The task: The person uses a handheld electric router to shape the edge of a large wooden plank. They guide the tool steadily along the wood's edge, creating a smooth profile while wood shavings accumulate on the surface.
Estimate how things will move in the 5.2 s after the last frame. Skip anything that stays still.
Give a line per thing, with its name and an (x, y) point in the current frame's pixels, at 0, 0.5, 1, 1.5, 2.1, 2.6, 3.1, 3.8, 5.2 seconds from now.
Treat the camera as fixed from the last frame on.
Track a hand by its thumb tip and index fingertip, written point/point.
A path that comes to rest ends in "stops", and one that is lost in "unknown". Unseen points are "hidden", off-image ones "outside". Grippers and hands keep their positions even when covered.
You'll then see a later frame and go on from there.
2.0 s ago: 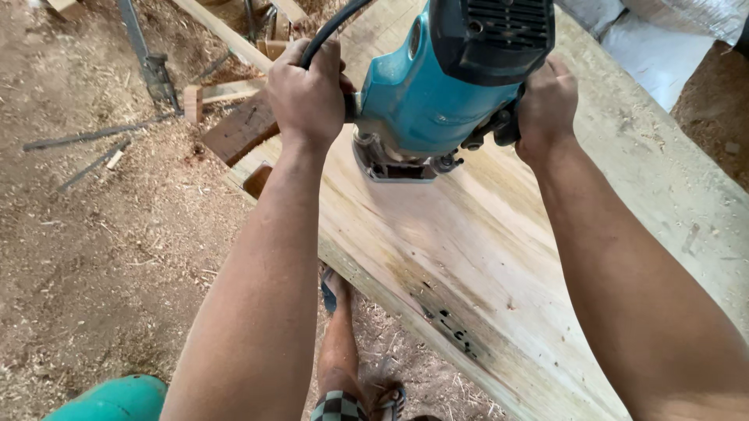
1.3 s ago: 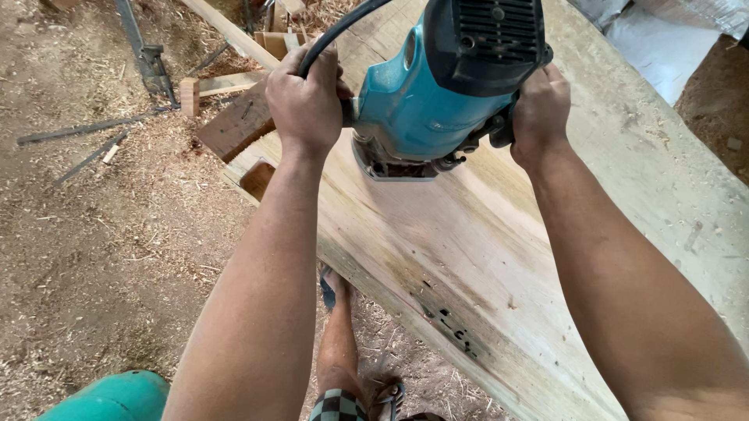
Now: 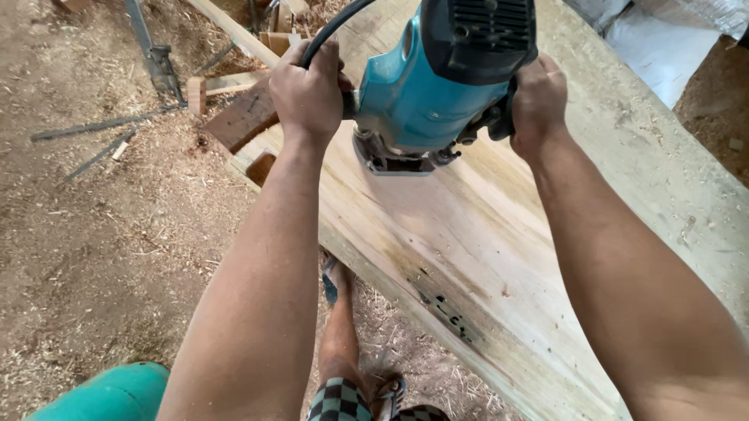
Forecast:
teal and black electric plunge router: (429, 83) (427, 83) (427, 81) (429, 85) (428, 87) (432, 81) (438, 62) (446, 62) (438, 88)
right hand: (517, 49)/(504, 59) (515, 52)/(503, 56) (516, 52)/(501, 57) (516, 52)/(505, 54) (513, 52)/(497, 64) (528, 42)/(512, 48) (538, 37)/(524, 59) (543, 27)/(534, 52) (535, 56)/(526, 73)

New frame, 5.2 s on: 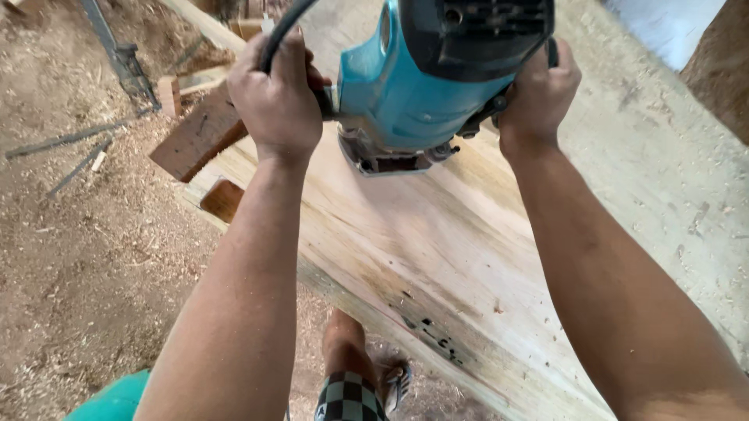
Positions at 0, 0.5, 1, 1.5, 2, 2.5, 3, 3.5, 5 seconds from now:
teal and black electric plunge router: (421, 80) (428, 81) (435, 55) (420, 56) (421, 61) (421, 62) (431, 58) (420, 68) (424, 71)
left hand: (287, 32)/(307, 57) (289, 32)/(309, 61) (294, 12)/(310, 40) (290, 6)/(306, 37) (298, 14)/(307, 34) (293, 15)/(304, 38) (288, 16)/(302, 43) (292, 16)/(304, 41) (301, 32)/(316, 52)
right hand: (535, 32)/(525, 53) (538, 41)/(531, 70) (554, 18)/(541, 34) outside/(531, 21) (533, 3)/(520, 20) (536, 8)/(520, 35) (549, 7)/(531, 31) (531, 17)/(518, 41) (532, 27)/(519, 45)

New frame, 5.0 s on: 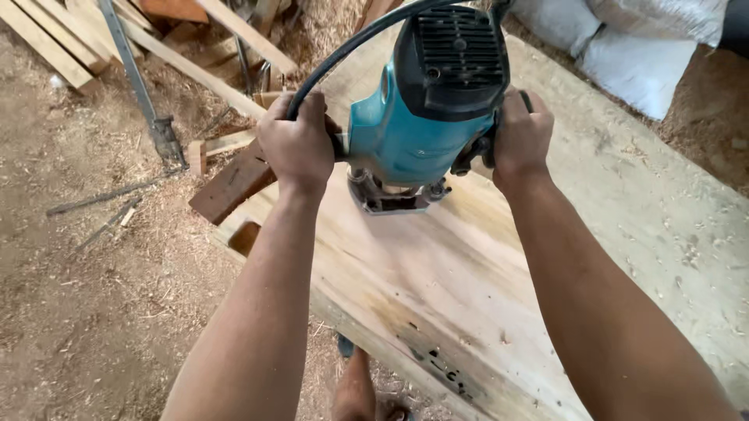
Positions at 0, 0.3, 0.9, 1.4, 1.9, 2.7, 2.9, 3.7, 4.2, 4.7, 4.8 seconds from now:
left hand: (311, 89)/(324, 105) (313, 89)/(323, 111) (311, 94)/(324, 120) (309, 96)/(322, 116) (318, 86)/(331, 106) (316, 100)/(328, 119) (316, 96)/(329, 115) (318, 88)/(332, 112) (319, 96)/(331, 116) (318, 81)/(330, 110) (320, 78)/(331, 107)
right hand: (511, 77)/(502, 92) (502, 88)/(495, 107) (495, 96)/(493, 114) (503, 87)/(498, 102) (507, 82)/(504, 98) (497, 91)/(491, 110) (497, 88)/(490, 107) (503, 82)/(497, 104) (500, 88)/(498, 110) (502, 81)/(497, 102) (502, 79)/(496, 98)

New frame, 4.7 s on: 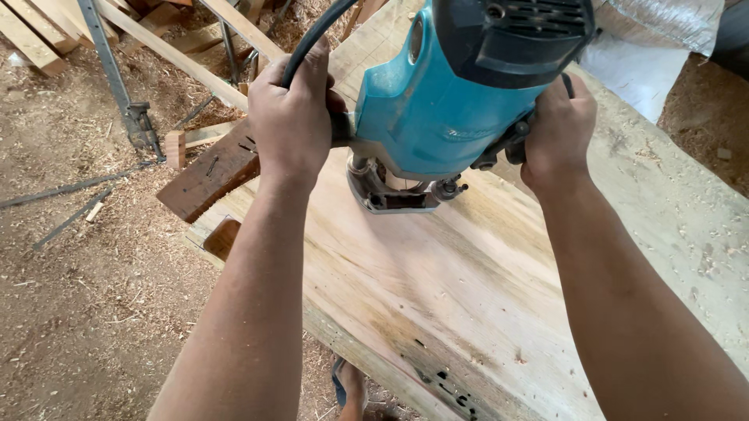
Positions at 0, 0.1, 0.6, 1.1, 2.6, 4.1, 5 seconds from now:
teal and black electric plunge router: (446, 99) (444, 97) (444, 96) (444, 105) (439, 113) (439, 114) (433, 120)
left hand: (316, 38)/(328, 82) (318, 35)/(330, 79) (312, 38)/(327, 84) (317, 48)/(332, 87) (318, 64)/(331, 90) (316, 67)/(330, 102) (319, 70)/(333, 98)
right hand: (542, 62)/(532, 89) (542, 60)/(531, 84) (542, 67)/(531, 91) (540, 67)/(530, 95) (535, 69)/(520, 87) (529, 84)/(518, 105) (524, 86)/(511, 100)

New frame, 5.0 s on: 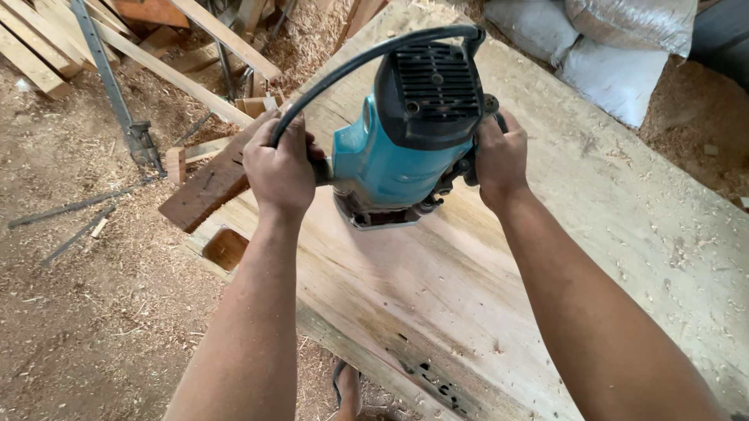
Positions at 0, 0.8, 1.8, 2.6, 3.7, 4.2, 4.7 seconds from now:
left hand: (296, 110)/(310, 131) (296, 115)/(310, 141) (293, 123)/(307, 143) (295, 120)/(310, 145) (297, 126)/(310, 143) (298, 125)/(312, 148) (301, 124)/(314, 148)

